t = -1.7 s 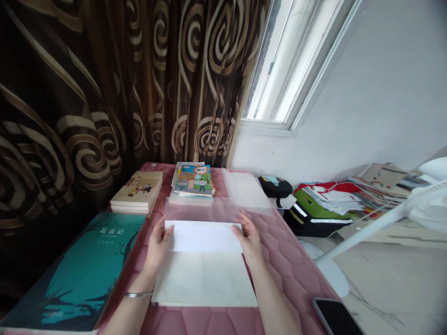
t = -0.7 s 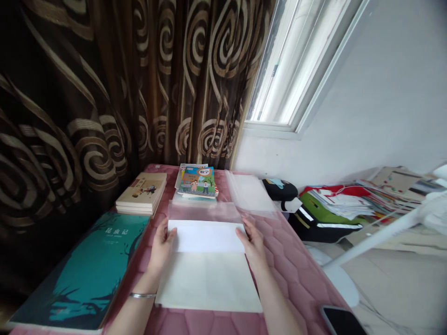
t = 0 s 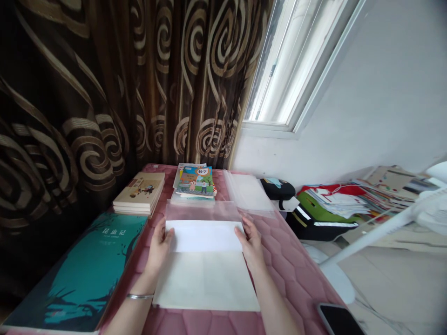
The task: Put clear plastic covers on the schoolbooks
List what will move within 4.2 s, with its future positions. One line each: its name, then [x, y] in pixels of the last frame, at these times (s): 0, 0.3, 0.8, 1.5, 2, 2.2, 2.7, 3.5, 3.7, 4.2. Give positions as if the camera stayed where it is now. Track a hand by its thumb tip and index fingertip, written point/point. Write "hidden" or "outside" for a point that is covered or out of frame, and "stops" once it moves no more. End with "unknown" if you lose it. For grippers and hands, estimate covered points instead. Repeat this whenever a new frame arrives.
right hand: [236, 227]/[241, 219] [238, 227]/[243, 229] [237, 226]/[240, 235] stops

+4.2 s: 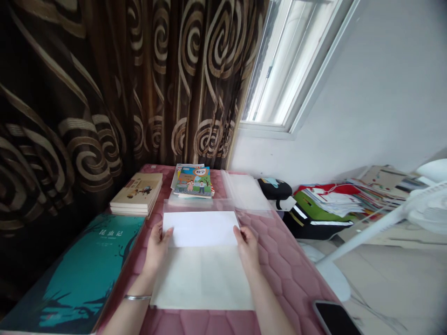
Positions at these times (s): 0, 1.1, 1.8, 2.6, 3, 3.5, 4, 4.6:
right hand: [234, 226]/[236, 236] [235, 226]/[235, 234] [235, 226]/[235, 233] [234, 228]/[235, 235] [234, 227]/[235, 233] [234, 227]/[235, 233] [234, 227]/[239, 225] [234, 227]/[234, 233]

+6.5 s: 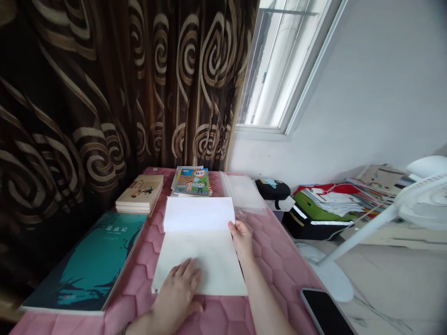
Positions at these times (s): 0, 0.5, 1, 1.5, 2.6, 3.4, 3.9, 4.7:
cream and green schoolbook: [200, 246] [199, 246] [197, 272] [197, 273] [196, 273] [197, 266] stops
clear plastic book cover: [199, 209] [201, 210] [198, 229] stops
left hand: [200, 309]/[203, 275] [193, 295]/[203, 279] [196, 329]/[202, 316] [194, 245]/[192, 230] [202, 237]/[202, 223] [193, 231]/[193, 216] [190, 224]/[183, 214] [202, 226]/[199, 214]
right hand: [229, 223]/[229, 226] [229, 216]/[231, 224] [225, 230]/[227, 238] [226, 231]/[228, 227] [203, 247]/[206, 233] [185, 226]/[188, 215] [205, 224]/[213, 216] [206, 223]/[214, 215]

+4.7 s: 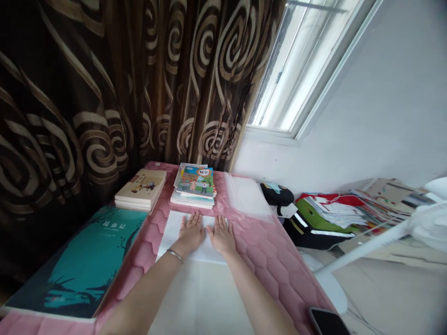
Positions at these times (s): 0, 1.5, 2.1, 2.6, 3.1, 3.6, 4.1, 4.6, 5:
left hand: [204, 228]/[202, 215] [182, 246]/[179, 233] [181, 246]/[179, 233] [180, 248]/[179, 234] [182, 246]/[179, 233] [217, 249]/[217, 236] [230, 253]/[228, 239] [230, 252]/[228, 238] unknown
right hand: [209, 225]/[217, 217] [171, 225]/[182, 216] [165, 220]/[173, 216] [168, 213]/[173, 211] [210, 230]/[214, 219] [223, 230]/[222, 221] [226, 221]/[228, 219] [229, 234]/[229, 222] [228, 221]/[232, 210]

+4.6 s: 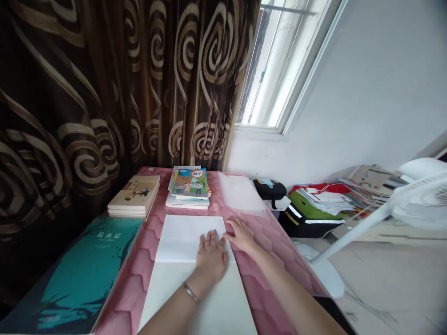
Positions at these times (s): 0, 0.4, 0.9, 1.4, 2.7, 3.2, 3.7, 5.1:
cream and green schoolbook: [195, 274] [195, 274] [195, 274] [195, 274] [195, 274] [201, 272] [208, 271] [212, 250]
clear plastic book cover: [194, 232] [194, 232] [194, 232] [194, 232] [194, 232] [210, 238] [231, 247] [248, 242]
right hand: [225, 233]/[225, 222] [223, 220]/[226, 210] [216, 228]/[215, 220] [187, 225]/[189, 217] [205, 223]/[207, 216] unknown

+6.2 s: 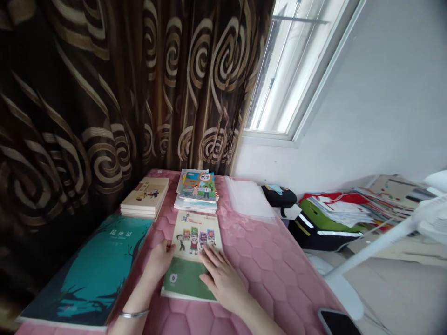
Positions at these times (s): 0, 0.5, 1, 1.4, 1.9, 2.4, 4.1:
left hand: [174, 245]/[174, 249] [170, 251]/[167, 247] [165, 258]/[170, 246] [167, 257]/[171, 245] [169, 257]/[171, 243] [163, 283]/[167, 274] [176, 246]/[176, 250]
right hand: [202, 274]/[200, 252] [180, 251]/[180, 235] [175, 227]/[179, 216] [206, 228]/[213, 218] [193, 271]/[200, 248] [198, 272]/[205, 249] [195, 231]/[199, 220]

